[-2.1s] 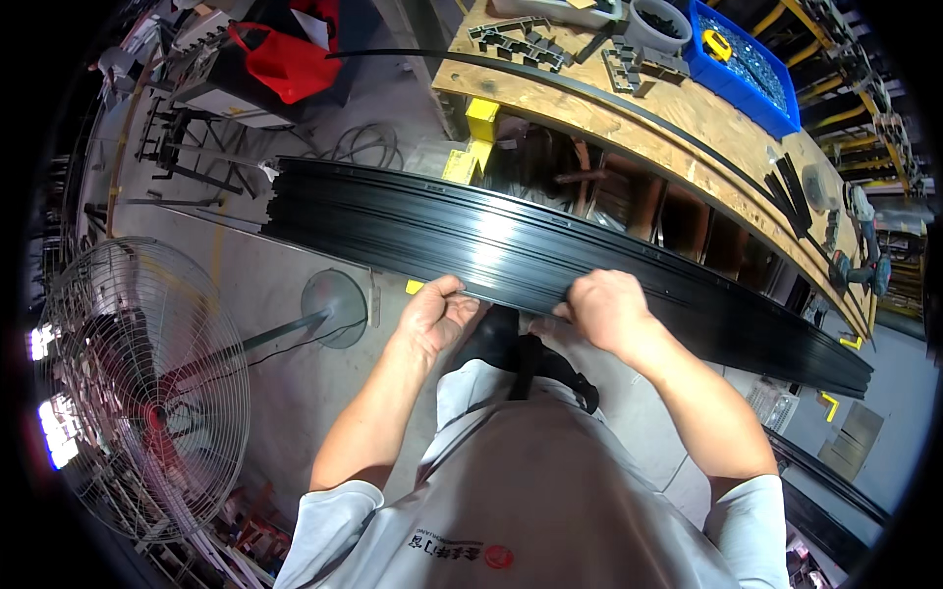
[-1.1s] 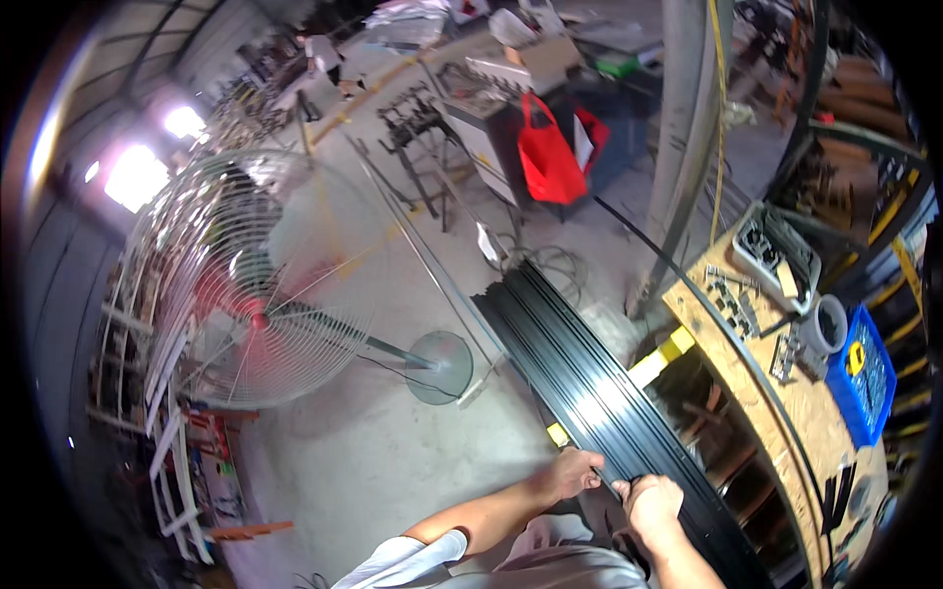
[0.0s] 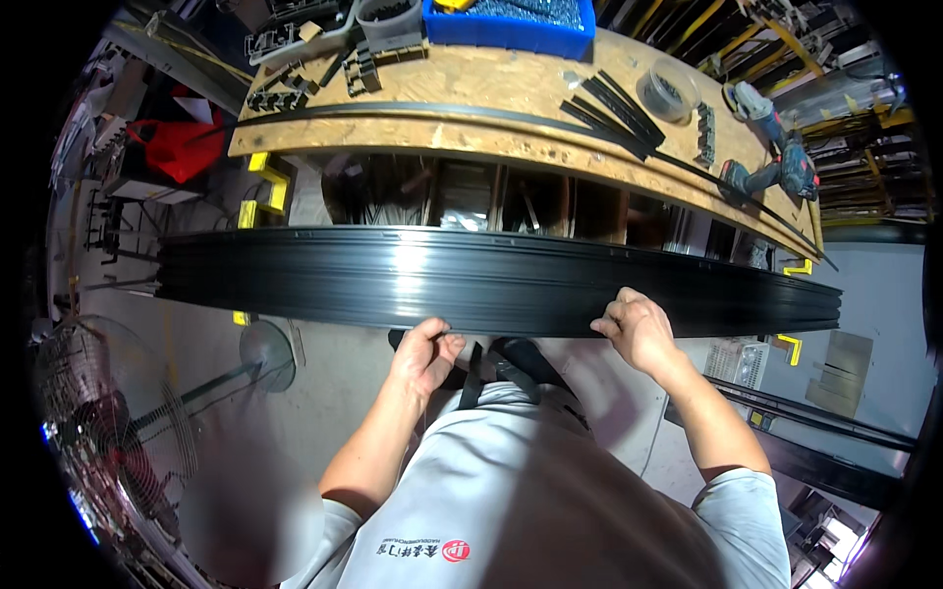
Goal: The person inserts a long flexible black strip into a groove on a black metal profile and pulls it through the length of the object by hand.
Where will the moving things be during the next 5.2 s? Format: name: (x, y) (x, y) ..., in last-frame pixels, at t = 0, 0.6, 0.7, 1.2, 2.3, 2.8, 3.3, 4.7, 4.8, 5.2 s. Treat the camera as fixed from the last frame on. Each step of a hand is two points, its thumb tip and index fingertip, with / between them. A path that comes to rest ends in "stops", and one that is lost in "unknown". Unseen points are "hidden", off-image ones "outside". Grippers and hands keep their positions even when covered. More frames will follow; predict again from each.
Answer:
long flexible black strip: (442, 330) (525, 335) (525, 337) (509, 342) (562, 337) (635, 340) (729, 320) (793, 332) stops
left hand: (445, 320)/(442, 320) (550, 328)/(542, 330) (552, 329)/(543, 331) (547, 334)/(541, 334) (562, 334)/(554, 334) (538, 332)/(531, 328) (614, 302)/(612, 306) (729, 327)/(732, 324) stops
right hand: (595, 326)/(612, 327) (586, 327)/(608, 326) (580, 327)/(603, 324) (578, 333)/(605, 336) (644, 335)/(661, 327) (725, 328)/(733, 325) (795, 320)/(798, 313) (827, 327)/(826, 327) stops

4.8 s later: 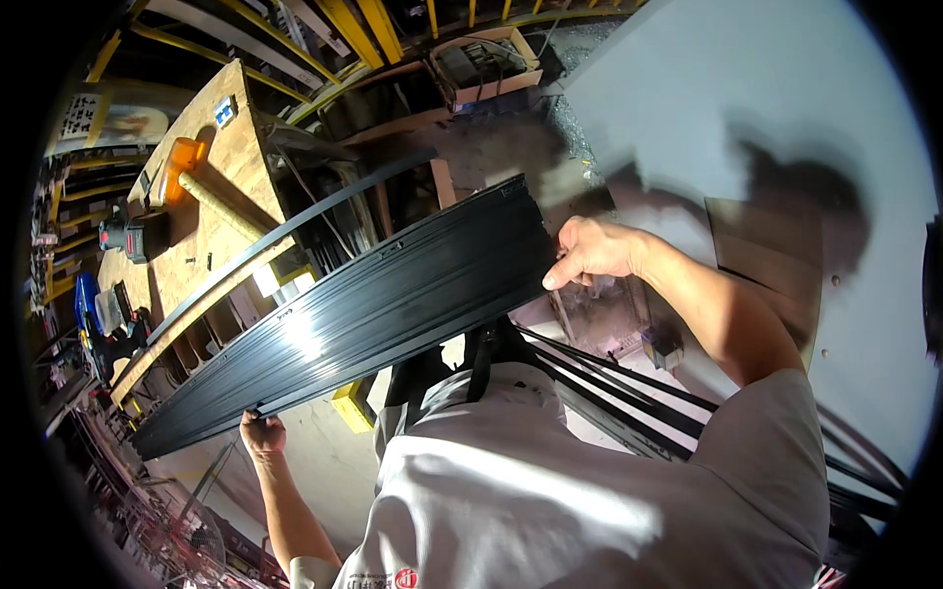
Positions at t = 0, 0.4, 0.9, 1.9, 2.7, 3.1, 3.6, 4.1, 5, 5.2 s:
long flexible black strip: (354, 380) (355, 381) (363, 376) (411, 356) (383, 367) (371, 369) (364, 370) (334, 383) (302, 394) (305, 391)
left hand: (254, 410)/(250, 407) (258, 410)/(255, 410) (436, 370)/(442, 373) (540, 285)/(526, 281) (450, 325)/(444, 321) (452, 319)/(444, 328) (455, 317)/(450, 325) (389, 344)/(384, 349) (341, 365)/(344, 377) (347, 364)/(348, 374)
right hand: (550, 287)/(568, 277) (552, 286)/(572, 285) (573, 268)/(589, 266) (561, 277)/(554, 268) (498, 301)/(532, 278) (470, 312)/(504, 294) (469, 312)/(502, 296) (394, 344)/(423, 324) (345, 369)/(364, 346) (347, 364)/(375, 349)

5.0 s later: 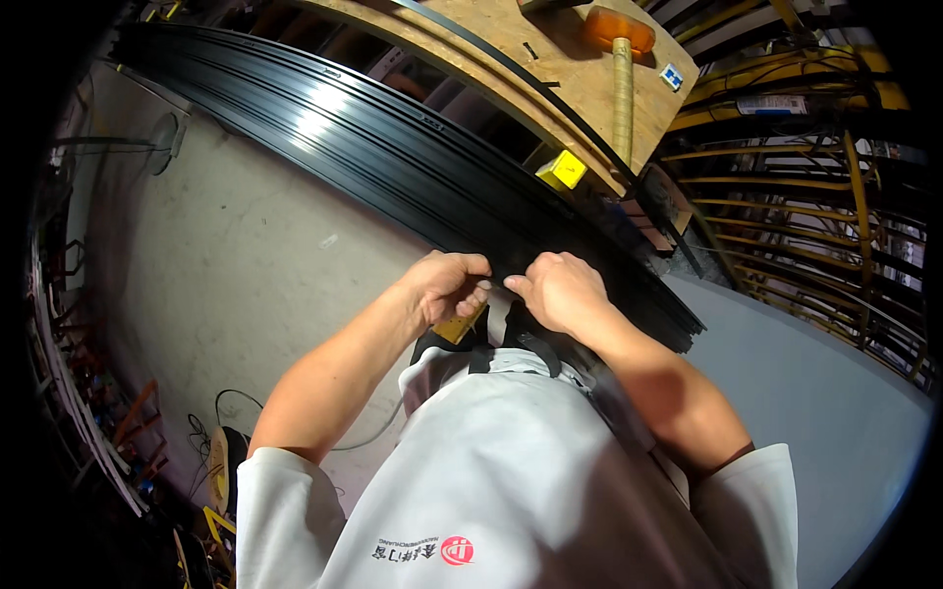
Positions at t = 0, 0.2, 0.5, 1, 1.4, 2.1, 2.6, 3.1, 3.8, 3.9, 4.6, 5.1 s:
long flexible black strip: (413, 236) (412, 235) (387, 216) (365, 206) (336, 189) (321, 193) (289, 164) (281, 156) (237, 127) (235, 128) (200, 107) (209, 117)
left hand: (491, 269)/(484, 279) (494, 274)/(487, 281) (460, 249)/(456, 257) (427, 231)/(423, 238) (412, 221)/(407, 230) (386, 219)/(375, 224) (331, 177)/(323, 182) (329, 175)/(319, 179) (265, 134)/(261, 139) (265, 134)/(262, 139) (226, 116)/(221, 119) (229, 122)/(222, 124)
right hand: (513, 283)/(539, 287) (517, 282)/(543, 299) (476, 252)/(505, 258) (454, 240)/(487, 256) (425, 220)/(457, 228) (401, 220)/(428, 241) (341, 176)/(370, 194) (328, 162)/(356, 177) (272, 133)/(298, 142) (271, 133)/(297, 142) (226, 110)/(244, 112) (243, 120)/(258, 126)

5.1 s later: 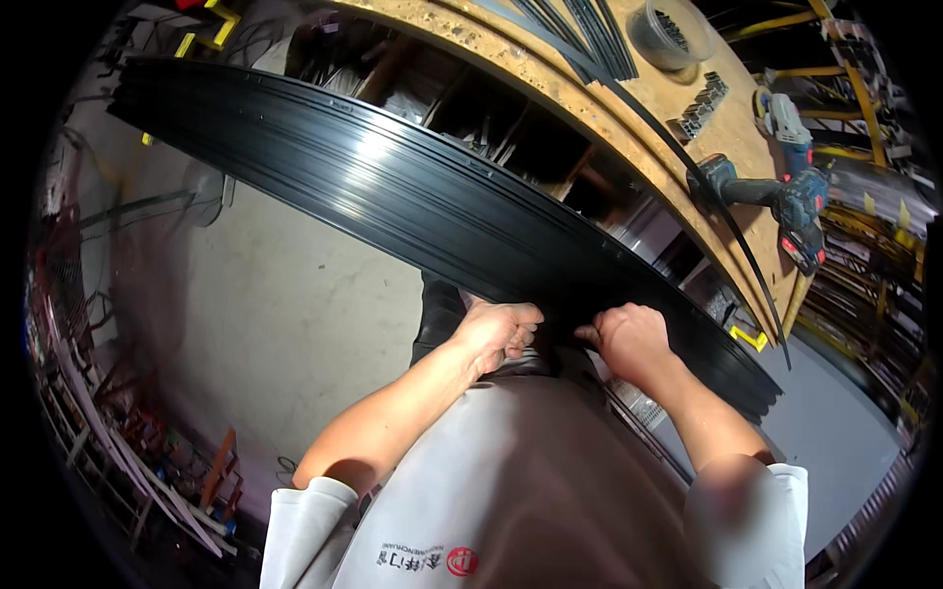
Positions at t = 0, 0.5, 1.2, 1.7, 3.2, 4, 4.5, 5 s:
long flexible black strip: (464, 287) (418, 266) (373, 244) (315, 214) (249, 179) (211, 161) (188, 147) (174, 141)
left hand: (539, 320)/(529, 322) (469, 280)/(449, 284) (431, 261)/(417, 265) (351, 223)/(338, 229) (271, 187)/(267, 190) (235, 162)/(227, 168) (204, 142)/(193, 147) (196, 135)/(181, 141)
right hand: (578, 332)/(602, 342) (498, 297)/(528, 313) (446, 266)/(478, 280) (366, 225)/(393, 234) (274, 183)/(296, 196) (232, 163)/(252, 170) (202, 146)/(223, 147) (192, 137)/(212, 134)

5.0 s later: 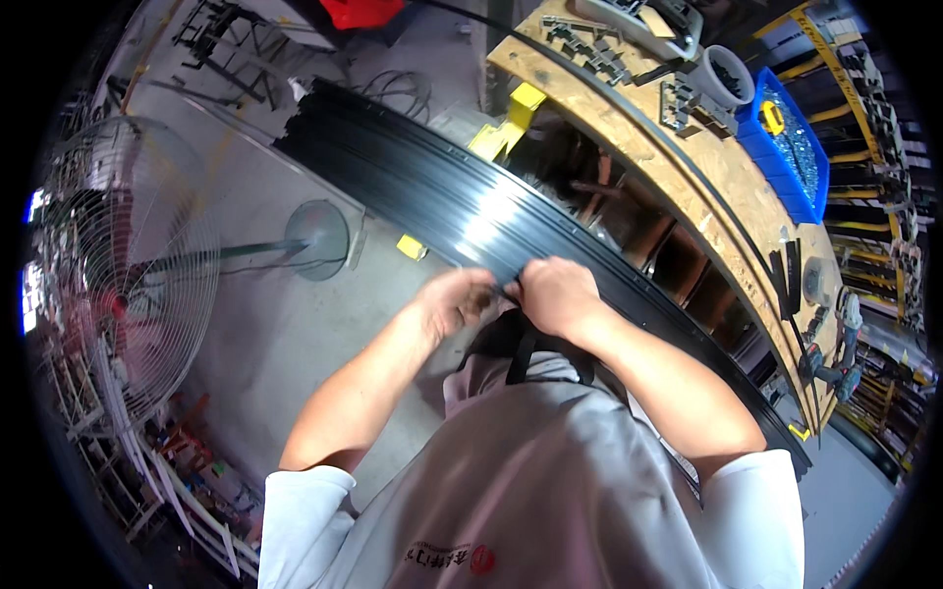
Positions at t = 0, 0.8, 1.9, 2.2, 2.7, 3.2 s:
long flexible black strip: (457, 269) (383, 221) (335, 190) (301, 173) (303, 169) (301, 136)
left hand: (492, 273)/(477, 279) (461, 259)/(455, 264) (402, 222)/(397, 223) (293, 166)/(298, 175) (293, 163)/(293, 163) (295, 123)/(291, 119)
right hand: (515, 290)/(532, 289) (471, 261)/(498, 276) (419, 229)/(447, 238) (458, 269)/(483, 266) (483, 297)/(494, 293) (484, 304)/(495, 297)

